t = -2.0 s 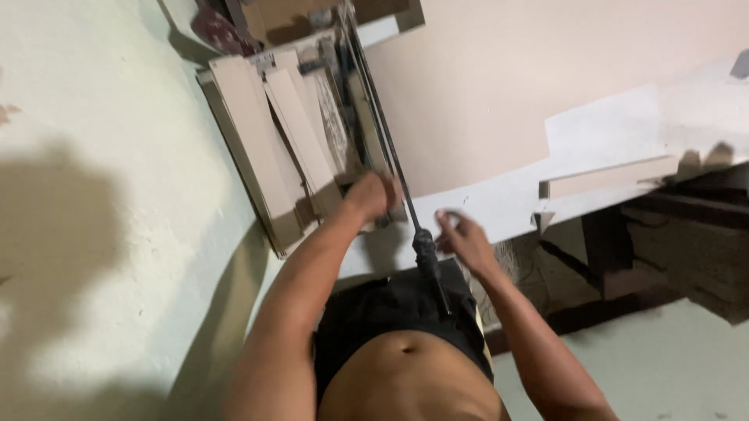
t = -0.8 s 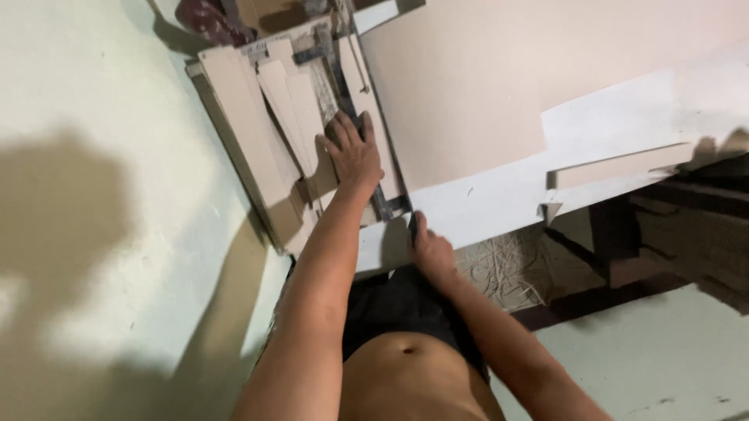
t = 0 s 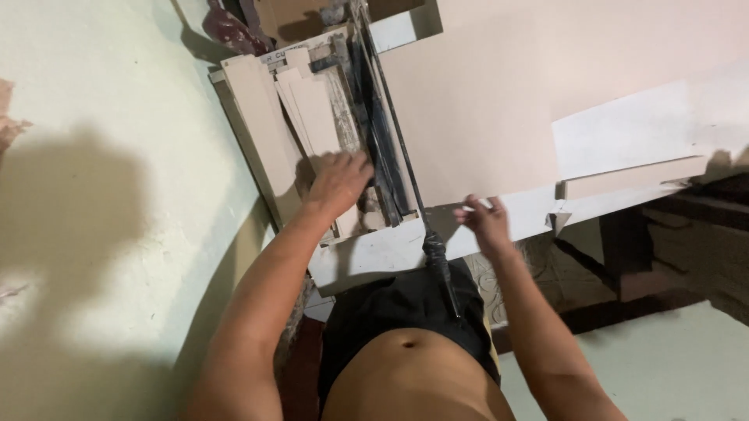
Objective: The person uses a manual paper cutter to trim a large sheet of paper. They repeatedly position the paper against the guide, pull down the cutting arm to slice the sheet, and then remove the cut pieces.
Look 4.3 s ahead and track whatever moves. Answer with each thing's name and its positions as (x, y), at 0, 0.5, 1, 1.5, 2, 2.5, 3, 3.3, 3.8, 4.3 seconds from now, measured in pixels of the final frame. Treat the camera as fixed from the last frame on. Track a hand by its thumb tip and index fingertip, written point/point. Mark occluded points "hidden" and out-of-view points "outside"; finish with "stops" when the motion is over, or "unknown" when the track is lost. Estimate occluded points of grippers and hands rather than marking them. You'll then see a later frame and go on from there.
paper cutter arm with black handle: (414, 189) (414, 189) (410, 175) (414, 195) (414, 195) (414, 195) (408, 180) (404, 169) (407, 162) (417, 191)
beige paper sheet: (470, 115) (451, 105) (456, 95) (458, 108) (461, 99) (441, 116) (436, 110) (446, 111) stops
beige paper strip: hidden hidden (382, 117) (360, 146) (321, 136) stops
left hand: (361, 185)/(367, 175) (389, 180)/(375, 125) (394, 175)/(383, 124) (396, 204)/(395, 203) (349, 187)/(352, 176) (397, 183)/(382, 135) (388, 183)/(370, 131) (389, 183)/(376, 125) (389, 184)/(377, 128) (396, 174)/(395, 144)
right hand: (472, 199)/(477, 198) (437, 202)/(442, 200) (423, 253)/(436, 233) (410, 161)/(397, 154) (474, 173)/(481, 182) (456, 188)/(455, 191) (405, 269)/(430, 224) (416, 253)/(428, 225) (417, 261)/(429, 229) (426, 265)/(442, 232)

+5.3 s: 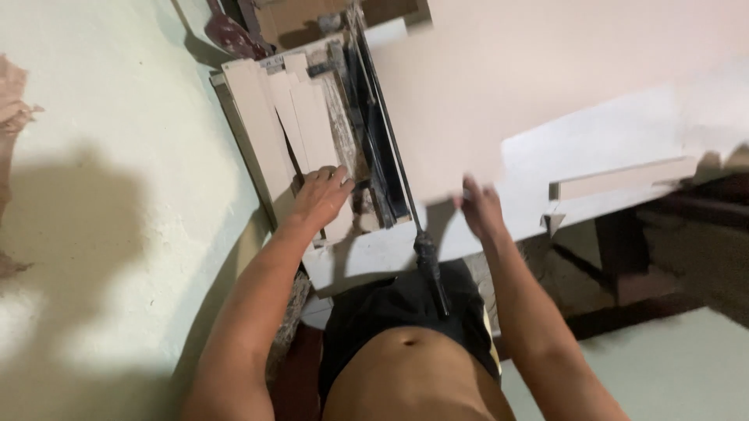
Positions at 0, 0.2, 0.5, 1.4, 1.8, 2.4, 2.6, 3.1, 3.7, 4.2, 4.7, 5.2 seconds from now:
paper cutter arm with black handle: (405, 187) (405, 187) (405, 187) (405, 187) (405, 187) (405, 187) (407, 186) (400, 167) (410, 190) stops
beige paper sheet: (438, 115) (425, 129) (419, 119) (431, 113) (432, 130) (411, 117) (411, 118) (416, 118) (409, 110) (429, 108) (400, 132) (404, 129)
beige paper strip: hidden hidden hidden (377, 124) (308, 141) (304, 137) (304, 137) (304, 137) (304, 137) hidden hidden hidden
beige paper strip: hidden hidden hidden hidden hidden hidden hidden (381, 126) (367, 142) (324, 147) (312, 143) hidden
left hand: (339, 192)/(346, 188) (366, 182)/(367, 156) (391, 182)/(371, 138) (402, 180)/(401, 178) (351, 189)/(360, 181) (385, 181)/(370, 130) (385, 182)/(372, 130) (387, 184)/(374, 130) (388, 214)/(389, 216) (350, 196)/(354, 195) (374, 177)/(374, 146) (386, 179)/(371, 130)
right hand: (466, 181)/(469, 186) (451, 197)/(452, 204) (443, 186)/(439, 198) (446, 219)/(454, 196) (482, 181)/(489, 158) (448, 191)/(462, 165) (403, 275)/(432, 225) (421, 255)/(427, 221) (424, 184)/(463, 159) (468, 168)/(476, 157) (438, 185)/(444, 165) (419, 230)/(440, 195)

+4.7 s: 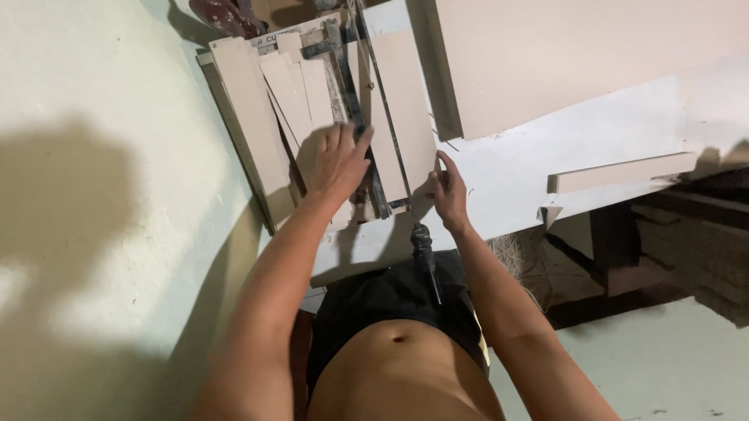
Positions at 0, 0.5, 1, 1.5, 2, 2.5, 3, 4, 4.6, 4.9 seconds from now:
paper cutter arm with black handle: (405, 180) (406, 180) (401, 165) (405, 177) (405, 177) (405, 177) (402, 163) (405, 178) stops
beige paper sheet: (396, 117) (400, 113) (409, 106) (404, 102) (382, 111) (386, 108) (400, 106) (392, 112) (371, 106) (375, 108)
beige paper strip: hidden hidden (379, 110) (319, 125) (313, 108) (313, 108) (313, 108) hidden hidden hidden
beige paper strip: hidden hidden hidden hidden hidden hidden (375, 107) (314, 121) (315, 111) (315, 111)
left hand: (367, 164)/(368, 131) (379, 165)/(365, 114) (381, 159)/(370, 105) (350, 190)/(353, 188) (372, 159)/(366, 124) (381, 165)/(365, 121) (384, 169)/(377, 116) (349, 165)/(354, 152) (374, 152)/(368, 119) (382, 166)/(365, 121)
right hand: (433, 173)/(440, 153) (413, 221)/(436, 184) (409, 249)/(425, 219) (418, 172)/(440, 157) (416, 175)/(419, 148) (410, 208)/(429, 173) (407, 242)/(422, 216) (409, 170)/(414, 165) (403, 164)/(401, 163) (406, 170)/(401, 169)

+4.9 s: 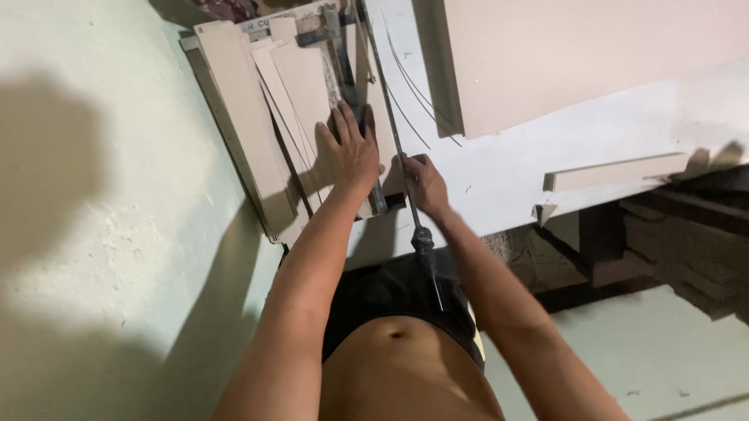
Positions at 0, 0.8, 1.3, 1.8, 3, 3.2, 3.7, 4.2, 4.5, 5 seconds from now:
beige paper sheet: (377, 108) (379, 104) (372, 126) (319, 117) hidden hidden hidden hidden hidden hidden
large beige paper sheet: (591, 49) (591, 49) (591, 49) (591, 49) outside outside outside outside (714, 57) (580, 114)
left hand: (382, 166)/(365, 120) (383, 170)/(369, 109) (386, 186)/(386, 180) (346, 160)/(329, 134) (489, 80)/(451, 74) (476, 73)/(453, 80) (501, 71)/(484, 69) (575, 65)/(555, 66) (561, 161)/(547, 149) (360, 249)/(352, 239)
right hand: (406, 171)/(402, 170) (410, 264)/(432, 222) (436, 296)/(438, 243) (501, 241)/(505, 201) (568, 101)/(553, 113) (566, 101)/(561, 115) (543, 139)/(530, 147) (587, 128)/(558, 138) (625, 138)/(599, 142) (475, 202)/(476, 205)

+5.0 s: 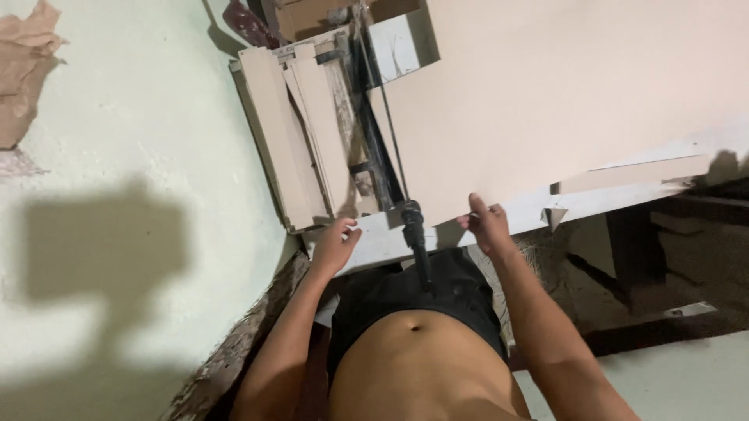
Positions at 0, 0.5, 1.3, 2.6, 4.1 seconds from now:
large beige paper sheet: (562, 103) (525, 82) (500, 59) (540, 75) (533, 66)
left hand: (360, 226)/(355, 221) (369, 184)/(367, 175) (379, 153)/(355, 107) (346, 158)/(355, 153) (366, 190)/(367, 196)
right hand: (472, 192)/(478, 200) (446, 181)/(444, 192) (426, 169)/(428, 188) (484, 183)/(493, 181) (491, 151)/(502, 161)

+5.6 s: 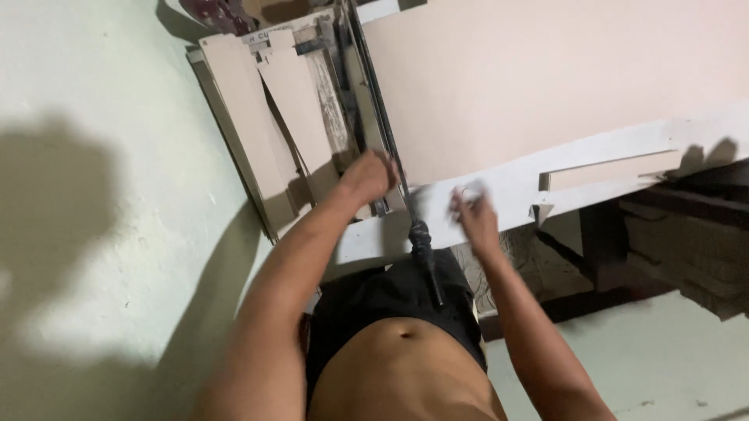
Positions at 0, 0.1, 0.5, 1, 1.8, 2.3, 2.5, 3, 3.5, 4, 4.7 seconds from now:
large beige paper sheet: (552, 72) (551, 73) (551, 89) (552, 106) (528, 84) (532, 79) (532, 79) (532, 79) (532, 79) (568, 92) (562, 100)
beige paper strip: (370, 115) (362, 129) (304, 122) (301, 123) hidden hidden hidden hidden hidden hidden hidden
beige paper strip: hidden hidden hidden hidden hidden (377, 129) (372, 126) (366, 144) (333, 168) (308, 140) (305, 130)
left hand: (375, 163)/(381, 164) (377, 195)/(371, 203) (354, 165)/(361, 142) (355, 158)/(357, 132) (361, 165)/(359, 106) (356, 159)/(366, 109) (386, 176)/(390, 165) (368, 190)/(369, 187) (356, 226)/(355, 226) (334, 212)/(342, 194) (385, 179)/(368, 134)
right hand: (455, 192)/(464, 192) (478, 169)/(495, 168) (475, 183)/(482, 185) (484, 198)/(489, 199) (429, 199)/(432, 195) (405, 253)/(419, 217) (444, 188)/(431, 182) (408, 122)/(385, 134) (431, 162)/(424, 166) (500, 173)/(507, 179) (468, 180)/(469, 183)

